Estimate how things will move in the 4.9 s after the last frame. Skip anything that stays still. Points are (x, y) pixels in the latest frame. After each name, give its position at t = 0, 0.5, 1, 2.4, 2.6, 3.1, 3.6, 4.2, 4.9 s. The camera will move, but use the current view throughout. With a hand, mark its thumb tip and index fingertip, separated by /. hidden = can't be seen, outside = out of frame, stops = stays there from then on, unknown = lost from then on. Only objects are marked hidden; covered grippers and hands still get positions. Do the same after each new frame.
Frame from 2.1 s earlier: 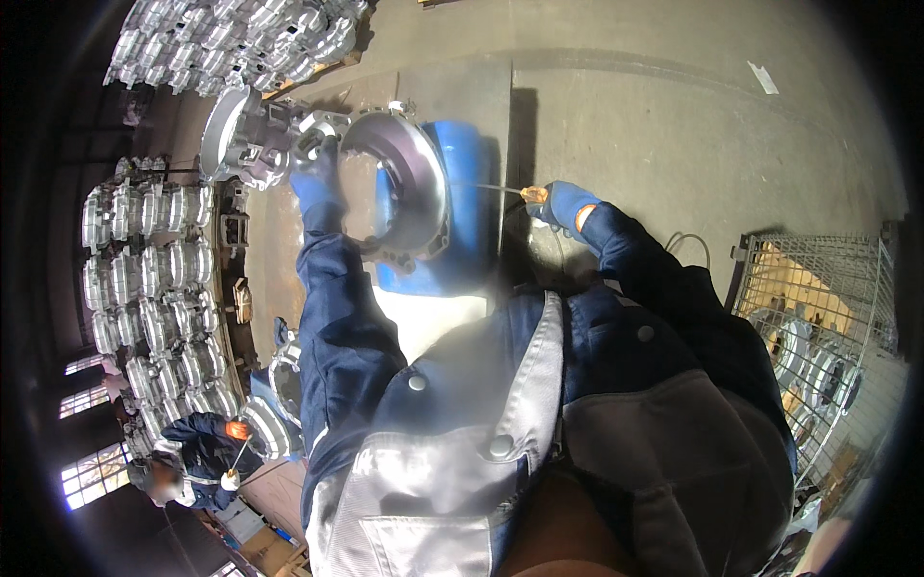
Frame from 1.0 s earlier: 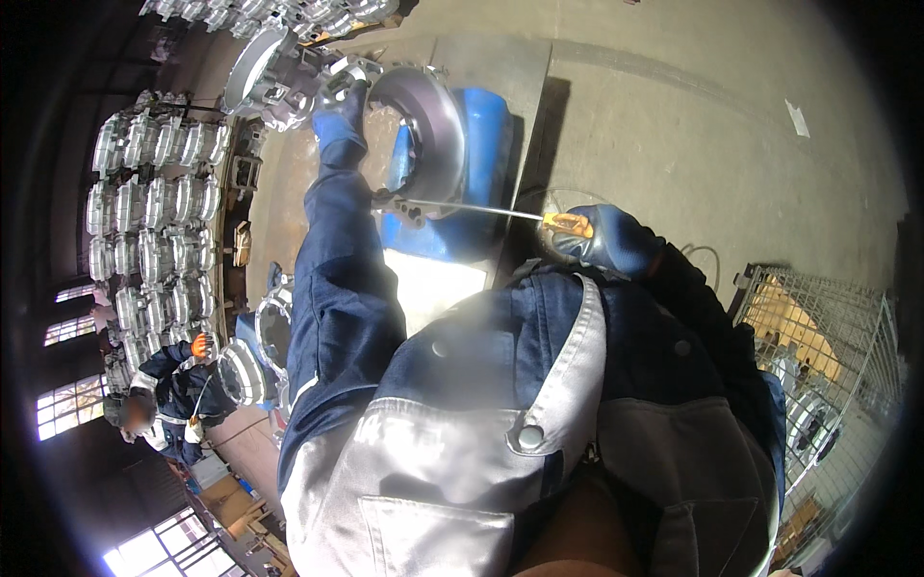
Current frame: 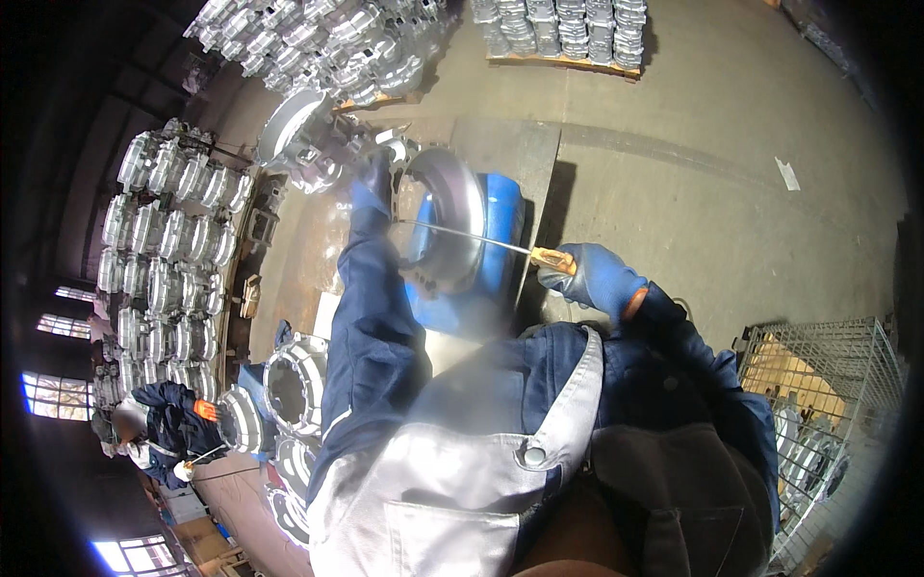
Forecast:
orange air blow gun with long nozzle: (543, 257) (534, 232) (556, 208) (549, 195) (540, 193) (556, 189) (547, 193) (548, 195) (554, 216)
left hand: (385, 153)/(389, 155) (387, 158)/(385, 153) (388, 166)/(385, 161) (404, 166)/(397, 165) (406, 168)/(397, 165) (409, 164)/(399, 159) (407, 163)/(398, 158) (406, 166)/(394, 157) (389, 161)/(383, 160)
right hand: (543, 262)/(547, 261) (530, 254)/(539, 245) (539, 233)/(545, 228) (533, 216)/(542, 215) (529, 199)/(537, 204) (546, 201)/(542, 200) (537, 203)/(548, 209) (542, 205)/(545, 206) (544, 223)/(550, 229)

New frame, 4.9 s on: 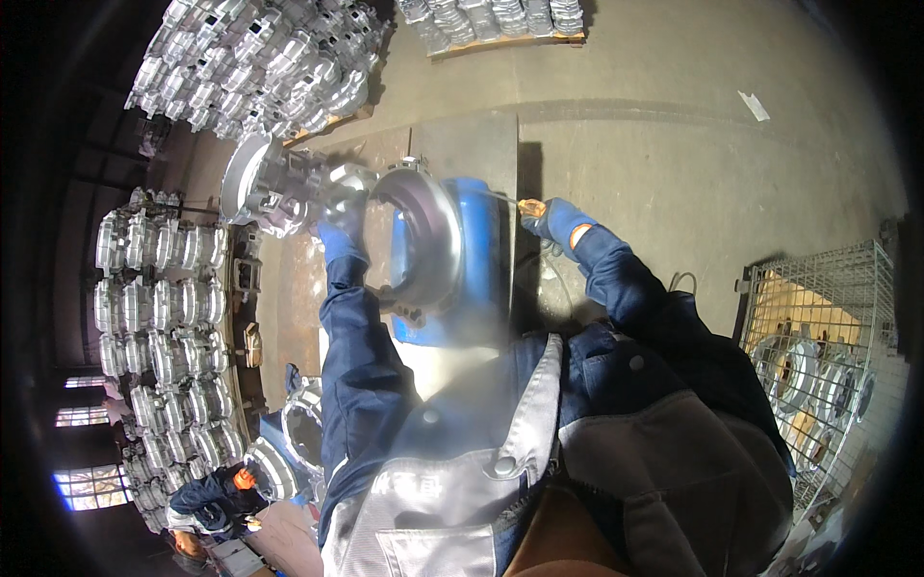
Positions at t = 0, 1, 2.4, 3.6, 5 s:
orange air blow gun with long nozzle: (527, 206) (540, 243) (561, 188) (598, 165) (554, 144)
silver cast metal ring housing: (399, 241) (399, 243) (408, 252) (380, 275) (239, 182)
left hand: (348, 192)/(342, 193) (355, 195)/(346, 192) (367, 224)/(370, 213) (340, 272)/(330, 267) (331, 218)/(315, 221)
right hand: (519, 217)/(526, 220) (535, 252)/(545, 252) (559, 208)/(563, 207) (601, 180)/(598, 180) (552, 164)/(545, 162)

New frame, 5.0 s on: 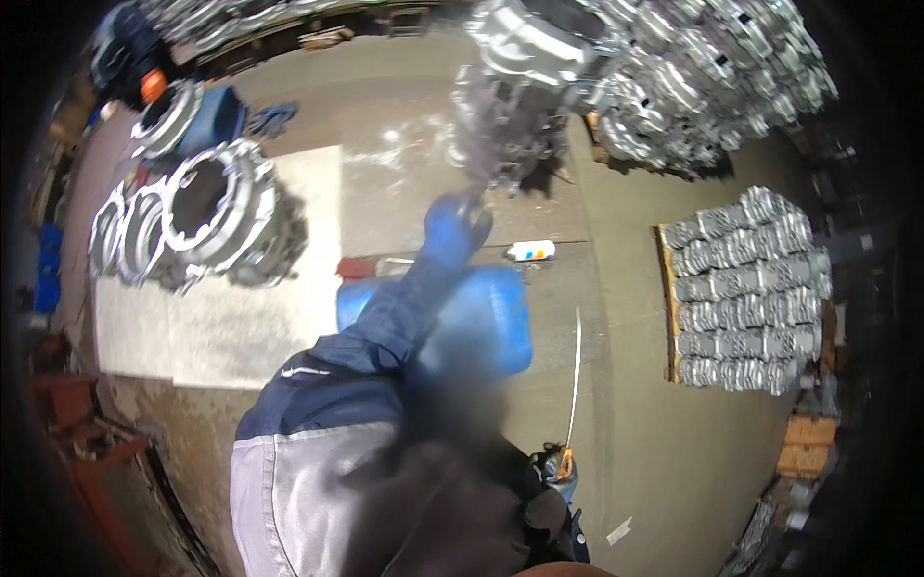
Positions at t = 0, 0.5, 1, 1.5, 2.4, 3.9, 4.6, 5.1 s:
orange air blow gun with long nozzle: (567, 456) (500, 421) (494, 442) (472, 450) (463, 521) (509, 468) (441, 448) (440, 401)
silver cast metal ring housing: (217, 202) (217, 202) (221, 202) (218, 196) (426, 326) (415, 352) stops
left hand: (486, 213)/(481, 188) (245, 286)/(236, 272) (250, 211)/(238, 196) (203, 178)/(197, 183) (480, 271)/(477, 275) (307, 358)/(299, 349) (307, 346)/(298, 334) (356, 313)/(381, 277)
right hand: (548, 456)/(550, 444) (492, 431)/(491, 417) (471, 447)/(481, 436) (457, 453)/(461, 444) (445, 527)/(471, 518) (496, 480)/(513, 474) (428, 464)/(451, 447) (433, 416)/(442, 396)

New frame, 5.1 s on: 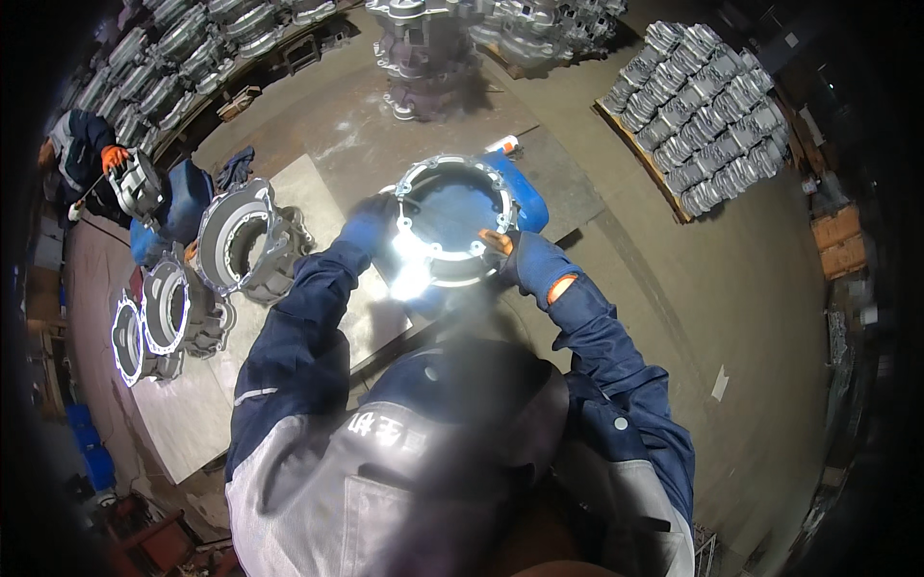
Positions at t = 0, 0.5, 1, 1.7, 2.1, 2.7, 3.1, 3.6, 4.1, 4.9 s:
orange air blow gun with long nozzle: (491, 238) (564, 258) (590, 353) (543, 355) (553, 341) (552, 332) (556, 340) (580, 338) (534, 236) (564, 348)
silver cast metal ring housing: (450, 219) (452, 220) (473, 232) (459, 226) (460, 225) (465, 227) (470, 228) (468, 225) stops
left hand: (388, 238)/(395, 194) (415, 259)/(423, 228) (489, 268)/(463, 255) (434, 254)/(430, 235) (444, 249)/(429, 240) (454, 246)/(438, 240) (464, 245)/(458, 245) (464, 231)/(460, 213) (347, 287)/(331, 282) (454, 253)/(448, 232)
right hand: (491, 249)/(490, 239) (565, 264)/(571, 276) (580, 367)/(582, 369) (535, 368)/(546, 366) (542, 351)/(541, 340) (540, 334)/(537, 324) (545, 344)/(538, 341) (569, 351)/(564, 342) (522, 249)/(540, 244) (561, 359)/(557, 352)

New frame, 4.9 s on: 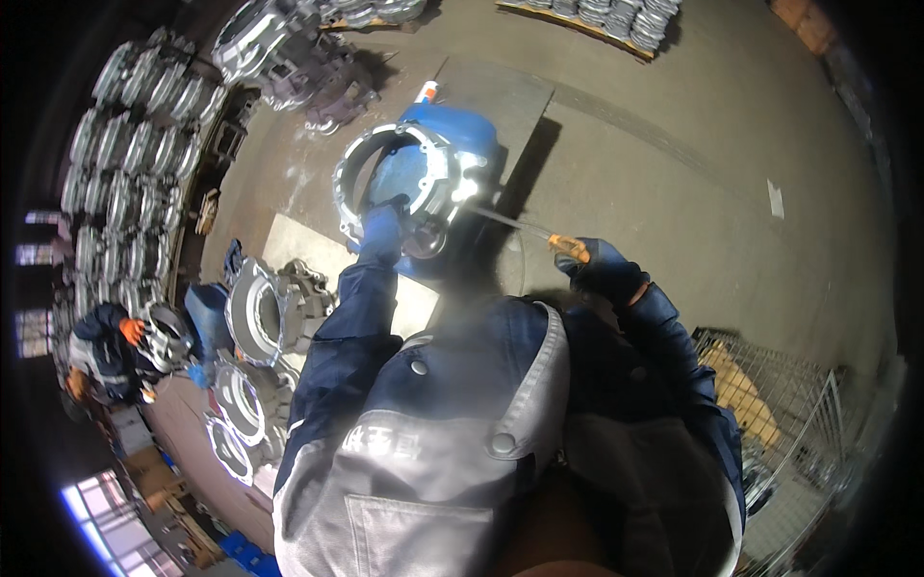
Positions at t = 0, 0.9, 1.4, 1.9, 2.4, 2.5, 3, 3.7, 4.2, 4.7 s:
orange air blow gun with long nozzle: (560, 242) (568, 268) (580, 255) (548, 231) (551, 278) (547, 281) (533, 296) (512, 258) (472, 143) (636, 233)
left hand: (421, 214)/(406, 200) (441, 199)/(429, 200) (425, 209)/(415, 210) (420, 174)/(416, 175) (409, 211)/(404, 200) (407, 212)/(404, 199) (400, 212)/(399, 200) (349, 278)/(341, 275) (359, 259)/(358, 253) (429, 117)/(430, 115)
right hand: (562, 254)/(557, 249) (564, 283)/(556, 277) (574, 268)/(567, 270) (544, 236)/(550, 239) (548, 292)/(548, 290) (543, 297)/(545, 293) (531, 305)/(531, 300) (526, 269)/(528, 252) (473, 162)/(486, 148) (628, 242)/(627, 237)

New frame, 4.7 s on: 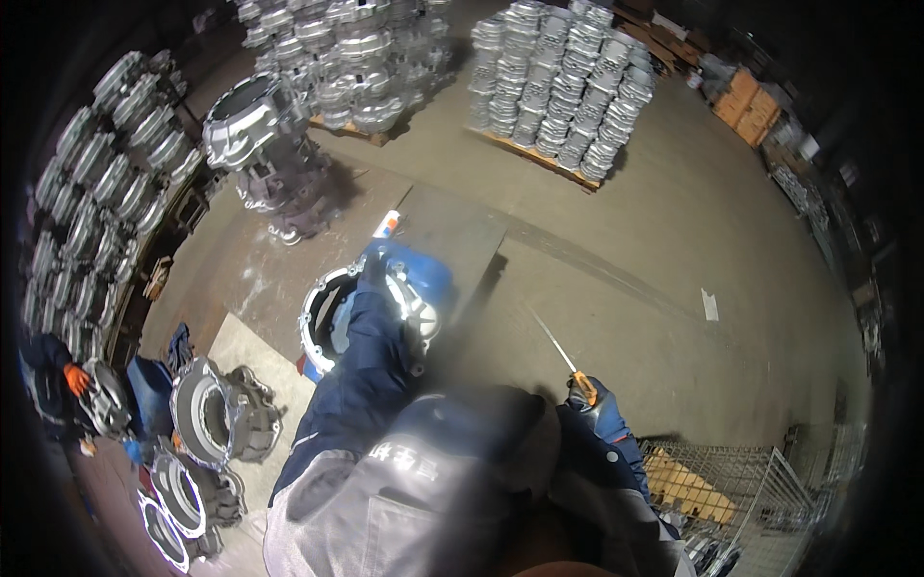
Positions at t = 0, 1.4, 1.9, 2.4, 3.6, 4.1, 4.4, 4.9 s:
orange air blow gun with long nozzle: (580, 381) (452, 345) (439, 311) (472, 285) (475, 386) (509, 392) (505, 392) (483, 390)
silver cast metal ring housing: (368, 320) (348, 319) (365, 304) (362, 306) (359, 301) (360, 305) (354, 301) (366, 307)
left hand: (395, 262)/(395, 257) (325, 267)/(308, 235) (356, 235)/(335, 207) (348, 240)/(326, 213) (343, 246)/(319, 220) (328, 247)/(320, 229) (327, 236)/(306, 218) (339, 247)/(324, 228)
right hand: (572, 390)/(572, 384) (443, 352)/(444, 342) (434, 319)/(443, 320) (466, 302)/(467, 302) (477, 402)/(467, 391) (500, 416)/(492, 398) (494, 414)/(488, 396) (484, 412)/(478, 393)

